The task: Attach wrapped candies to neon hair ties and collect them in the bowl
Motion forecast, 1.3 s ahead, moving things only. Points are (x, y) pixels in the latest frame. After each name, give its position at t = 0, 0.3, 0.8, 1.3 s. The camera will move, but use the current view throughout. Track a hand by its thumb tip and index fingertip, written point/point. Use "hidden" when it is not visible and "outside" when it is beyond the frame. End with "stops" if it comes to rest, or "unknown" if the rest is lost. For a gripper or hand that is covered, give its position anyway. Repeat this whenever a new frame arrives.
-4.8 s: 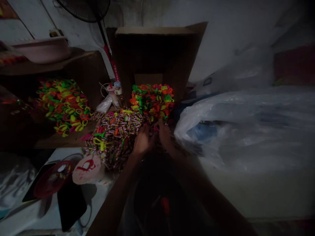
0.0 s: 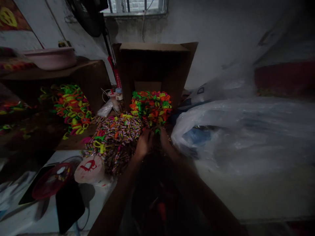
right hand: (159, 125)/(154, 128) (157, 126)/(153, 128) (155, 127)/(151, 128) (153, 130)/(149, 131)

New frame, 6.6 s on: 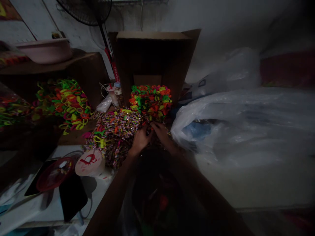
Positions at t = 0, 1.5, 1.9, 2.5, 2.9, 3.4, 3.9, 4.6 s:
pink hair tie: hidden hidden hidden (147, 131) (147, 129) (150, 123) (151, 124) (152, 126)
striped wrapped candy: hidden hidden hidden hidden hidden (136, 127) (148, 131) hidden

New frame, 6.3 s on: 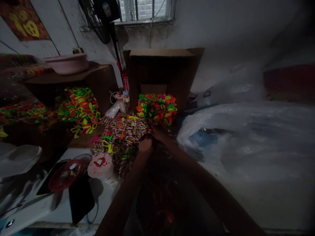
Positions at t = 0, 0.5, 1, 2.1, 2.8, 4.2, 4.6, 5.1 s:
orange hair tie: hidden (153, 124) (156, 134) (158, 131) (157, 131) hidden (157, 128) hidden
left hand: (150, 144)/(152, 137) (146, 136)/(145, 134) (148, 132)/(150, 132) (155, 131)/(157, 131) (155, 132)/(158, 135) (152, 133)/(154, 131) (152, 130)/(155, 129) (154, 131)/(156, 131)
right hand: (151, 131)/(149, 125) (153, 126)/(152, 122) (159, 130)/(154, 131) (161, 126)/(157, 127) (159, 128)/(158, 130) (157, 127)/(156, 128) (158, 125)/(157, 126) (159, 125)/(158, 123)

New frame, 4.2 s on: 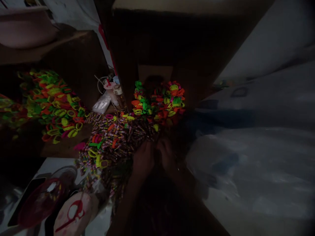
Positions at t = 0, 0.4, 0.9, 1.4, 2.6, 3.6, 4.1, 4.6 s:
large translucent plastic bag: (256, 172) (256, 172) (256, 172) (256, 172) outside (276, 152) stops
left hand: (151, 150)/(155, 146) (152, 146)/(156, 143) (154, 147)/(157, 146) (157, 149)/(156, 145) (149, 163)/(149, 161) (152, 147)/(151, 147) (153, 138)/(155, 141) (161, 143)/(162, 140)
right hand: (159, 143)/(158, 143) (161, 139)/(158, 139) (162, 139)/(159, 134) (160, 139)/(156, 136) (207, 138)/(203, 129) (185, 137)/(182, 130) unknown

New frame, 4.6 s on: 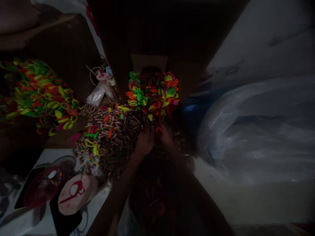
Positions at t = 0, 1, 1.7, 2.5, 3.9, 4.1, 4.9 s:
left hand: (154, 129)/(155, 127) (156, 131)/(159, 128) (158, 134)/(157, 134) (123, 149)/(123, 145) (145, 123)/(145, 123) (149, 127)/(149, 125) (154, 130)/(157, 128)
right hand: (161, 122)/(155, 123) (161, 124)/(161, 131) (159, 124)/(157, 131) (155, 129)/(152, 128) (152, 127)/(151, 124) (152, 127)/(151, 126) (161, 119)/(155, 118)

